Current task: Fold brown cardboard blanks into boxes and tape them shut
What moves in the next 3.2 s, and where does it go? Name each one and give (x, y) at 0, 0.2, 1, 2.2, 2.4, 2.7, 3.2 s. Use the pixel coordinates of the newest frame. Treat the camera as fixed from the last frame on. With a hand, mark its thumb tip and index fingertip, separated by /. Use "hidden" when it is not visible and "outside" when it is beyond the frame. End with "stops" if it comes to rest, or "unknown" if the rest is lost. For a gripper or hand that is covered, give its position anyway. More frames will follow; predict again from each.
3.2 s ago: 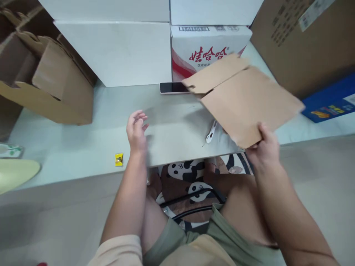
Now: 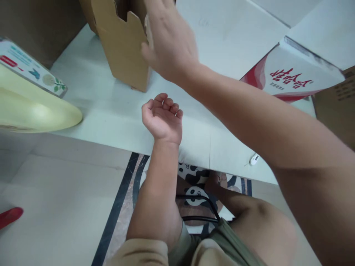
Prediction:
brown cardboard box with taped bottom: (126, 44) (132, 44) (267, 160) (216, 135) (197, 111) (217, 96) (221, 126)
left hand: (151, 94)/(171, 97) (149, 95)/(165, 101) (251, 128)/(251, 126) (228, 120)/(231, 116) (213, 110)/(214, 105) (230, 129)/(219, 126) (229, 154)/(220, 157)
right hand: (156, 47)/outside (143, 42)/(132, 22) (324, 194)/(313, 182) (312, 172)/(310, 151) (287, 164)/(276, 144) (261, 168)/(262, 143) (291, 189)/(291, 169)

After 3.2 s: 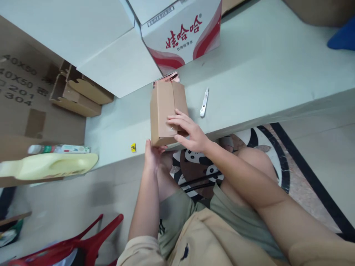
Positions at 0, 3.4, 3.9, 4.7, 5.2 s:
brown cardboard box with taped bottom: (168, 112) (167, 121) (171, 122) (173, 113) (176, 111)
white utility knife: (204, 103) (204, 103) (206, 101) (212, 96) (204, 119)
left hand: (149, 136)/(161, 138) (139, 104)/(148, 123) (159, 107)/(159, 101) (158, 104)/(154, 101) (159, 104)/(156, 99)
right hand: (174, 137)/(166, 124) (180, 137)/(172, 136) (199, 110)/(198, 106) (211, 106)/(211, 103) (203, 135)/(194, 136)

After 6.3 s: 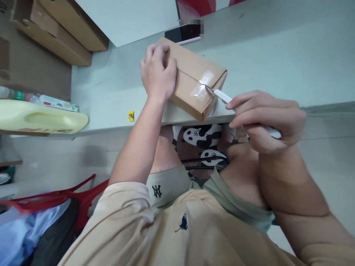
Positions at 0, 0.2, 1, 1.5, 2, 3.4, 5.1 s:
brown cardboard box with taped bottom: (190, 80) (190, 79) (191, 80) (190, 78) (189, 78) (189, 78) (166, 84)
white utility knife: (237, 109) (236, 107) (249, 108) (217, 109) (219, 107) (231, 109) (231, 81)
left hand: (177, 57)/(180, 45) (178, 57)/(180, 45) (177, 56)/(178, 45) (176, 53)/(177, 47) (173, 53)/(173, 50) (173, 57)/(169, 48) (139, 76)/(132, 65)
right hand: (239, 123)/(229, 133) (241, 120)/(229, 130) (257, 127)/(246, 125) (220, 128)/(213, 132) (220, 128)/(218, 137) (225, 125)/(223, 134) (205, 105)/(203, 87)

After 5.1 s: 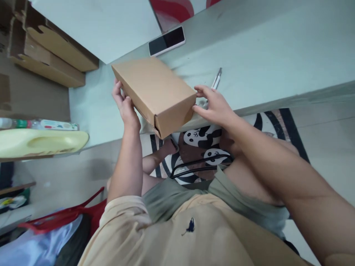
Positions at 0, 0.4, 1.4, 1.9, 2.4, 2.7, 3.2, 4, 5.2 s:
brown cardboard box with taped bottom: (154, 95) (174, 86) (180, 72) (199, 81) (196, 92) (176, 77) (190, 71) outside outside
white utility knife: (216, 81) (216, 81) (216, 81) (216, 81) (216, 81) (216, 81) (216, 81) (216, 81) (180, 90)
left hand: (127, 91)/(119, 81) (145, 102)/(150, 96) (132, 86)/(138, 83) (142, 97)/(138, 88) (123, 92)/(128, 97) (115, 89)/(122, 93) (122, 80)/(128, 81) (127, 80)/(133, 85) (92, 107)/(93, 108)
right hand: (195, 109)/(191, 92) (198, 112)/(201, 87) (199, 86)/(203, 71) (217, 83)/(220, 78) (221, 75)/(225, 74) (207, 76)/(207, 84) (201, 94)/(216, 104) unknown

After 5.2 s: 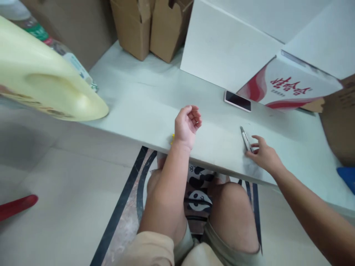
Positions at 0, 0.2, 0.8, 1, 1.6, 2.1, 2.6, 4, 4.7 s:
brown cardboard box with taped bottom: (169, 30) (169, 30) (169, 30) (167, 31) (177, 48) (241, 121) (229, 124) (227, 114) (235, 118)
open brown cardboard box: (133, 28) (133, 28) (133, 28) (133, 28) (131, 50) (109, 61) stops
white utility knife: (246, 141) (236, 132) outside (144, 5) (154, 48) (231, 89) (347, 150) (324, 155) outside
left hand: (191, 105)/(195, 109) (183, 107)/(188, 111) (171, 98)/(172, 102) (171, 99)/(173, 102) (157, 103)/(159, 105) (198, 106)/(197, 91) (227, 106)/(214, 103) unknown
right hand: (247, 151)/(249, 138) (238, 144)/(239, 132) (154, 15)/outside (148, 19)/outside (166, 60)/(151, 41) (279, 129)/(287, 125) (298, 153)/(280, 135) (283, 145)/(268, 127) (298, 151)/(283, 134)

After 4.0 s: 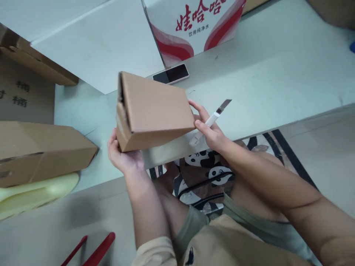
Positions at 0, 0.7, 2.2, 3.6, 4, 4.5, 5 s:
brown cardboard box with taped bottom: (155, 111) (171, 104) (162, 114) stops
white utility knife: (212, 120) (224, 122) (211, 147) (205, 158) (201, 154) (207, 158) (220, 170)
right hand: (194, 121)/(184, 104) (202, 123)/(185, 110) (200, 143)/(196, 141) (196, 152)/(190, 156) (188, 147)/(184, 151) (194, 150)/(190, 155) (201, 155)/(197, 164)

